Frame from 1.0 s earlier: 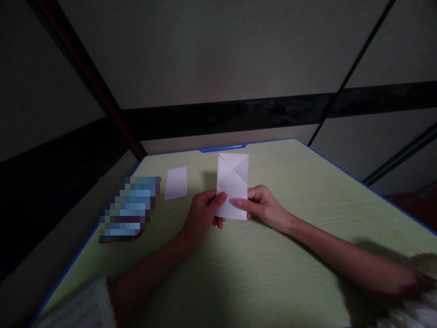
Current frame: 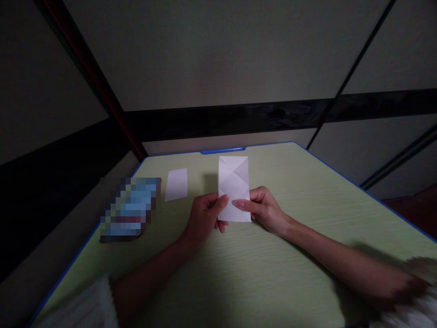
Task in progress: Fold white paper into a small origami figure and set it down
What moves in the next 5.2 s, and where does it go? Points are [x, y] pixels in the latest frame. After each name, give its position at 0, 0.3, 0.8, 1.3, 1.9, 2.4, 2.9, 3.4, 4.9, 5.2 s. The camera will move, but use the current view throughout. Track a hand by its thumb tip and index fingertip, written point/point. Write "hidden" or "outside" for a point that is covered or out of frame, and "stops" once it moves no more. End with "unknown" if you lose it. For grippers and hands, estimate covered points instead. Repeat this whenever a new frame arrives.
creased white origami paper: [234, 189] [237, 195] [236, 204] [235, 212] [234, 215] [233, 216] [238, 221] [240, 219] [237, 219] [235, 219]
left hand: [229, 196]/[227, 213] [234, 203]/[231, 219] [229, 200]/[228, 191] [228, 200]/[232, 193] [230, 200]/[234, 199] [232, 201]/[230, 204] [233, 206]/[233, 209] [236, 207]/[237, 209] [235, 208]/[234, 207] [233, 206]/[233, 208]
right hand: [236, 203]/[237, 217] [241, 198]/[242, 206] [238, 196]/[243, 205] [238, 197]/[244, 206] [237, 203]/[243, 210] [234, 205]/[239, 209] [233, 203]/[240, 207] [235, 198]/[242, 203] [236, 199]/[235, 201] [237, 198]/[236, 201]

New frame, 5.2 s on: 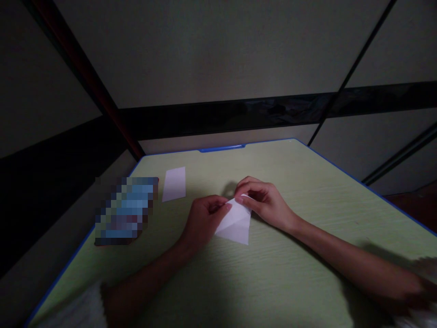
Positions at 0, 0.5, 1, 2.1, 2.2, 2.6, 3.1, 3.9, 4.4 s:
creased white origami paper: [235, 220] [234, 224] [235, 223] [234, 221] [233, 222] [239, 226] [240, 233] [243, 224] [244, 230]
left hand: [233, 206]/[233, 208] [232, 206]/[236, 211] [233, 206]/[235, 210] [226, 202]/[226, 210] [226, 202]/[225, 211] [231, 205]/[227, 215] [237, 210]/[224, 222] [235, 204]/[225, 217] [235, 207]/[227, 222]
right hand: [237, 198]/[236, 201] [234, 202]/[236, 207] [235, 199]/[237, 204] [232, 205]/[238, 192] [233, 202]/[238, 194] [240, 196]/[241, 192] [238, 202]/[236, 201] [239, 199]/[237, 195] [243, 203]/[249, 211]

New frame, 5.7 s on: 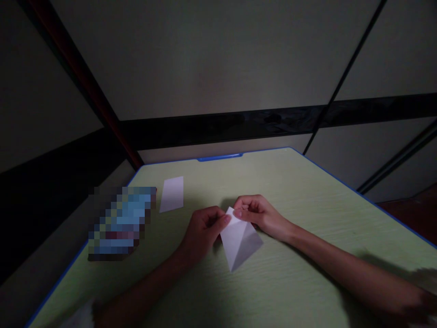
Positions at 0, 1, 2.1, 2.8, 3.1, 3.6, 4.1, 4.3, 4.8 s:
creased white origami paper: [240, 238] [237, 231] [231, 202] [233, 216] [231, 213] [232, 219] [235, 217] [236, 212] [235, 216]
left hand: [231, 217]/[224, 230] [228, 212]/[223, 225] [229, 214]/[227, 224] [225, 213]/[230, 212] [225, 211]/[223, 203] [228, 217]/[227, 213] [227, 213]/[231, 208] [233, 218]/[229, 203] [231, 213]/[229, 212]
right hand: [232, 212]/[237, 219] [232, 209]/[243, 217] [231, 216]/[236, 199] [234, 206]/[233, 203] [235, 210]/[232, 195] [230, 214]/[231, 211] [230, 208]/[236, 210] [232, 202]/[240, 205] [232, 211]/[239, 208]

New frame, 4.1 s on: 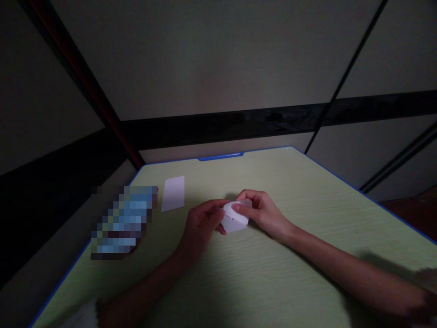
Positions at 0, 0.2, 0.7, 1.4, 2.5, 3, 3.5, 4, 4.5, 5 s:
creased white origami paper: [236, 216] [237, 211] [236, 215] [233, 217] [237, 219] [240, 223] [238, 224] [233, 219] [235, 216] [227, 211]
left hand: [228, 212]/[231, 206] [234, 217]/[230, 202] [231, 211]/[230, 211] [231, 211]/[229, 216] [231, 216]/[233, 226] [232, 215]/[234, 230] [231, 216]/[230, 231] [229, 211]/[229, 224] [231, 213]/[233, 217] [226, 205]/[225, 219]
right hand: [230, 207]/[237, 209] [233, 201]/[241, 204] [233, 210]/[239, 207] [235, 221]/[225, 206] [232, 211]/[234, 213] [229, 219]/[237, 218] [233, 211]/[242, 215] [232, 205]/[244, 215] [236, 198]/[248, 210] [243, 191]/[244, 207]

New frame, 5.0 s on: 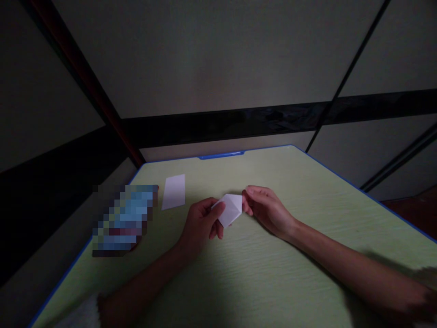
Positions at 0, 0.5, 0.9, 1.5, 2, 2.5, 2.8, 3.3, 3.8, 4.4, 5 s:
creased white origami paper: [228, 210] [227, 209] [233, 214] [233, 216] [234, 218] [234, 220] [233, 220] [235, 222] [235, 221] [231, 224] [230, 220]
left hand: [227, 203]/[226, 217] [223, 199]/[222, 213] [229, 206]/[227, 222] [231, 207]/[228, 223] [232, 207]/[228, 223] [234, 208]/[230, 224] [233, 208]/[227, 223] [234, 210]/[229, 224] [238, 214]/[228, 226] [233, 209]/[229, 219] [228, 204]/[227, 221]
right hand: [244, 189]/[245, 205] [240, 208]/[238, 202] [241, 207]/[235, 204] [240, 216]/[239, 217] [240, 208]/[241, 209] [237, 207]/[241, 225] [235, 210]/[239, 225] [237, 205]/[242, 220] [236, 203]/[241, 222] [231, 212]/[240, 226] [230, 210]/[242, 224]

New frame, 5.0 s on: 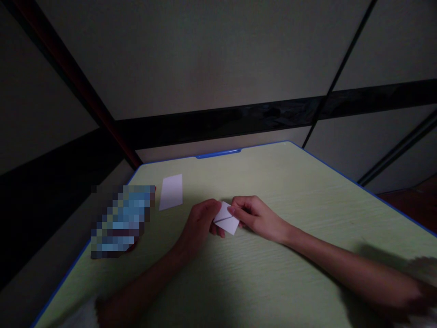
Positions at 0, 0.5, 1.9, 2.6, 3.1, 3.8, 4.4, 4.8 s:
creased white origami paper: [227, 218] [232, 223] [221, 211] [225, 215] [227, 217] stops
left hand: [224, 203]/[224, 220] [235, 218]/[232, 229] [224, 206]/[225, 212] [228, 210]/[227, 220] [228, 213]/[229, 221] stops
right hand: [226, 208]/[238, 221] [228, 205]/[235, 217] [232, 211]/[227, 201] [230, 211]/[232, 213] [228, 209]/[232, 211] [227, 204]/[233, 207] [226, 210]/[236, 217] [225, 209]/[231, 209]

